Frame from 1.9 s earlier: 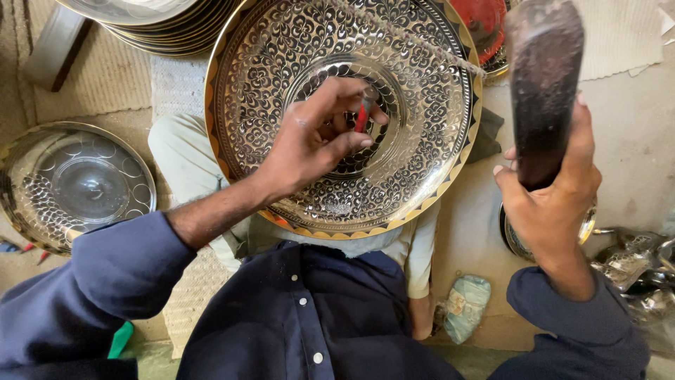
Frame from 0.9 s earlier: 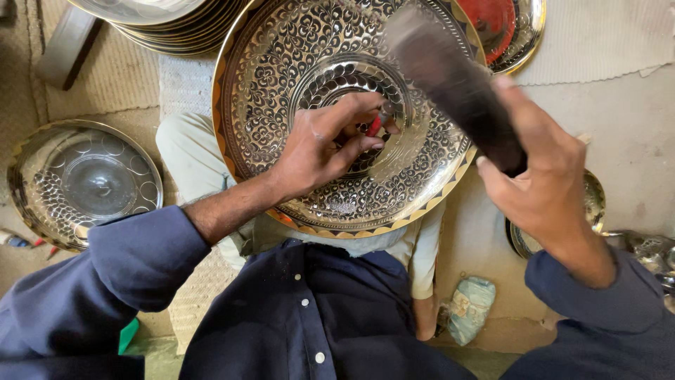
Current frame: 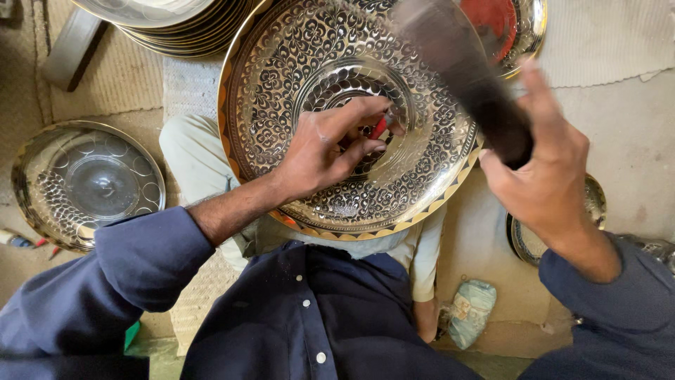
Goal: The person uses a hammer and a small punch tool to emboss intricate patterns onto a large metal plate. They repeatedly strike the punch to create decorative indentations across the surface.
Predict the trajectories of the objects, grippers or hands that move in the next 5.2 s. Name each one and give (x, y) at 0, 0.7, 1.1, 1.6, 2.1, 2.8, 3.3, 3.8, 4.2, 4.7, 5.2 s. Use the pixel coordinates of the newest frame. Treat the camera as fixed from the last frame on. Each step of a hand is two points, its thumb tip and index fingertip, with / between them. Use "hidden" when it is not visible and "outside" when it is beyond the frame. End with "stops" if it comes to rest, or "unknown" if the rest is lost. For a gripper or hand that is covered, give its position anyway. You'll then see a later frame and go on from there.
dark wooden mallet stick: (472, 76) (499, 79) (493, 85) (516, 85) (534, 94) (465, 118) (461, 129) (502, 112) (484, 119) (466, 132) (451, 138)
small red-wrapped metal punch: (381, 127) (382, 127) (383, 129) (386, 130) (386, 131) (385, 134) (388, 138) stops
left hand: (377, 139)/(387, 101) (379, 147)/(389, 106) (377, 146)/(389, 107) (379, 147)/(394, 109) (381, 149)/(399, 109) (381, 151)/(401, 111) (378, 156)/(404, 113) (378, 158)/(404, 117) (378, 157)/(404, 118) (373, 158)/(401, 120) (374, 156)/(401, 124)
right hand: (491, 140)/(529, 68) (480, 157)/(527, 76) (483, 164)/(521, 86) (483, 160)/(523, 102) (485, 155)/(521, 105) (488, 165)/(508, 113) (487, 167)/(508, 116) (482, 178)/(538, 115) (494, 163)/(507, 117) (486, 172)/(510, 128) (492, 176)/(492, 125)

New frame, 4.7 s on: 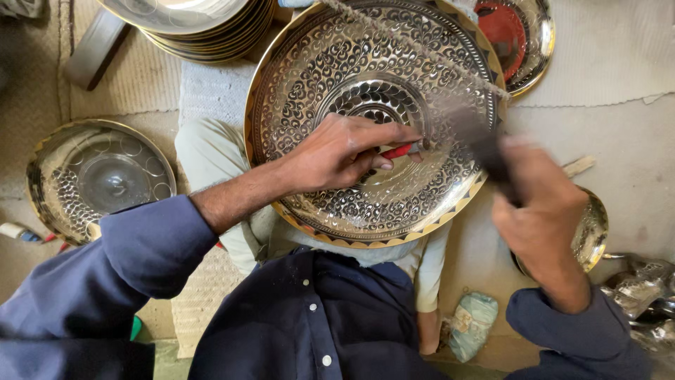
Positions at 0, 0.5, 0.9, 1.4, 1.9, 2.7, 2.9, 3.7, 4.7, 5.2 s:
dark wooden mallet stick: (480, 146) (464, 150) (462, 158) (483, 183) (507, 230) (567, 200) (573, 186) (480, 163) (462, 161) (509, 162)
small red-wrapped metal punch: (400, 151) (401, 153) (400, 154) (396, 152) (361, 90) (395, 150) (397, 149) (401, 152) stops
left hand: (387, 167)/(417, 131) (388, 165)/(417, 135) (391, 168)/(419, 143) (386, 160)/(424, 138) (362, 113)/(373, 64) (381, 159)/(412, 131) (387, 164)/(411, 131) (381, 164)/(421, 134) (384, 166)/(413, 137) (385, 164)/(422, 137)
right hand: (497, 186)/(523, 143) (503, 189)/(506, 140) (502, 200)/(503, 148) (479, 223)/(522, 183) (436, 230)/(485, 218) (482, 226)/(545, 209) (498, 222)/(586, 202) (494, 208)/(533, 167) (498, 200)/(508, 153) (480, 215)/(528, 159)

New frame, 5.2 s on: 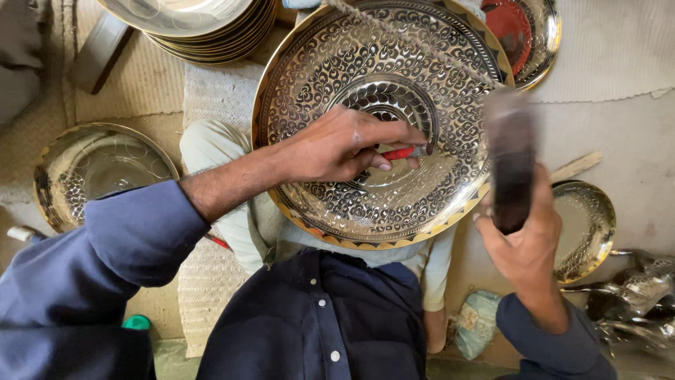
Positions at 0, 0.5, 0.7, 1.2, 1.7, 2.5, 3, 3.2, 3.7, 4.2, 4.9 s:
dark wooden mallet stick: (512, 160) (467, 177) (473, 181) (502, 180) (472, 177) (569, 161) (471, 171) (484, 172) (504, 183) (469, 192) (513, 214)
small red-wrapped metal punch: (402, 153) (399, 158) (402, 159) (399, 149) (400, 156) (402, 154) (401, 157) (401, 157) (399, 162) (397, 167) (405, 121)
left hand: (386, 164)/(423, 136) (384, 166)/(426, 139) (383, 168)/(427, 143) (392, 166)/(425, 130) (374, 156)/(420, 140) (389, 169)/(430, 138) (385, 166)/(422, 139) (385, 167)/(429, 141) (382, 166)/(427, 149) (377, 172)/(424, 155) (408, 139)/(423, 89)
right hand: (484, 214)/(531, 157) (495, 215)/(512, 175) (497, 218)/(520, 181) (500, 219)/(537, 182) (501, 224)/(513, 185) (490, 211)/(568, 161) (501, 211)/(508, 169) (493, 209)/(524, 168) (483, 223)/(534, 171) (492, 227)/(509, 191) (441, 228)/(494, 214)

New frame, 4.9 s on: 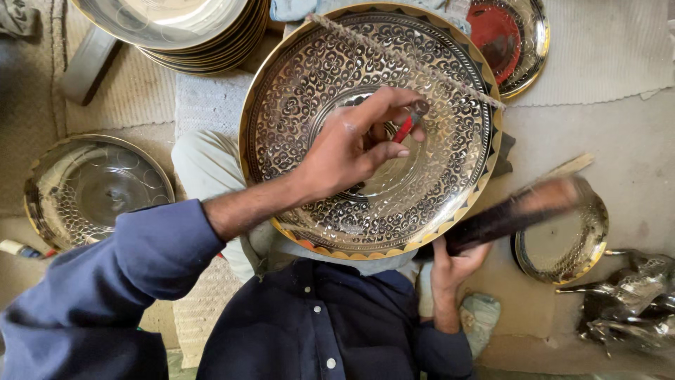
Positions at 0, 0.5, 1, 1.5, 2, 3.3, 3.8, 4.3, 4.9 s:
dark wooden mallet stick: (506, 216) (594, 124) (611, 63) (475, 94) (519, 67) (461, 94) (584, 70) (483, 97) (462, 124)
left hand: (407, 144)/(422, 97) (401, 144)/(395, 102) (404, 146)/(406, 105) (403, 147)/(410, 105) (403, 146)/(407, 105) (405, 146)/(412, 106) (403, 155)/(413, 113) (406, 153)/(417, 112) (406, 155)/(421, 114)
right hand: (437, 231)/(489, 217) (512, 192)/(585, 157) (542, 152)/(614, 90) (537, 145)/(532, 81) (513, 139)/(545, 46) (510, 137)/(527, 73) (541, 140)/(612, 66) (511, 162)/(549, 88) (524, 165)/(508, 105)

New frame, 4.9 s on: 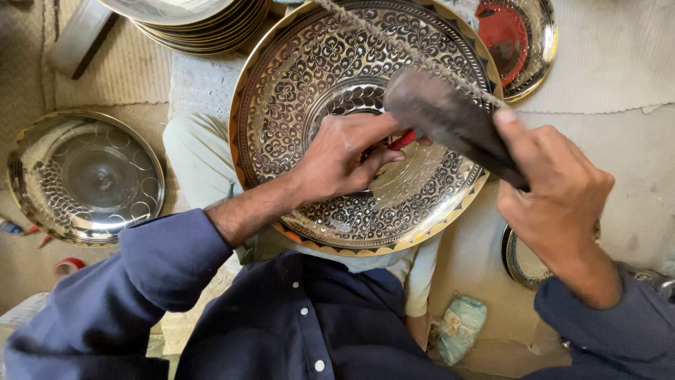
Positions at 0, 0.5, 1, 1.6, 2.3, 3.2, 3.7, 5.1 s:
dark wooden mallet stick: (459, 127) (487, 117) (558, 102) (460, 140) (466, 158) (533, 217) (567, 192) (558, 214)
small red-wrapped metal punch: (404, 139) (408, 140) (410, 141) (405, 148) (406, 155) (303, 149) (220, 144) (344, 153)
left hand: (400, 156)/(418, 114) (402, 159)/(424, 115) (400, 157)/(425, 118) (398, 163)/(426, 132) (389, 166)/(425, 137) outside (230, 136)/(233, 118) (338, 164)/(347, 141)
right hand: (519, 172)/(507, 111) (502, 177)/(537, 115) (501, 171)/(543, 122) (510, 177)/(503, 129) (499, 199)/(514, 159) (453, 227)/(505, 215) (484, 201)/(536, 177) (466, 209)/(510, 200)

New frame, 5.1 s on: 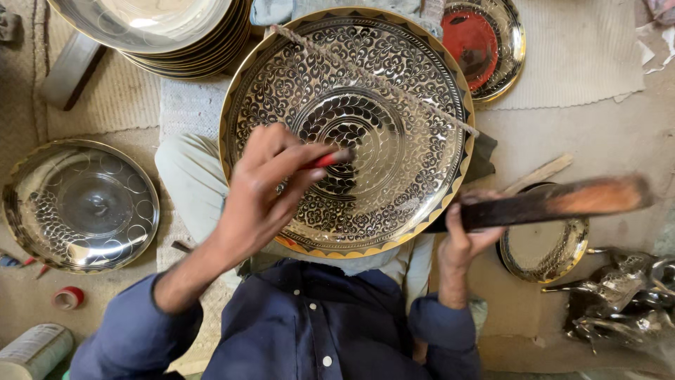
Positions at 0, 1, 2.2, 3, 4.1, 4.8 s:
dark wooden mallet stick: (540, 205) (570, 180) (477, 165) (436, 175) (443, 179) (457, 181)
small red-wrapped metal punch: (327, 159) (374, 167) (382, 172) (380, 178) stops
left hand: (323, 170)/(330, 148) (374, 179)/(385, 151) (370, 186)/(391, 155) (370, 188)/(397, 157) (366, 187)/(399, 162) (367, 193)/(402, 164)
right hand: (453, 207)/(495, 195) (482, 215)/(550, 187) (463, 211)/(507, 156) (472, 207)/(473, 168) (466, 212)/(481, 180) (453, 218)/(482, 184)

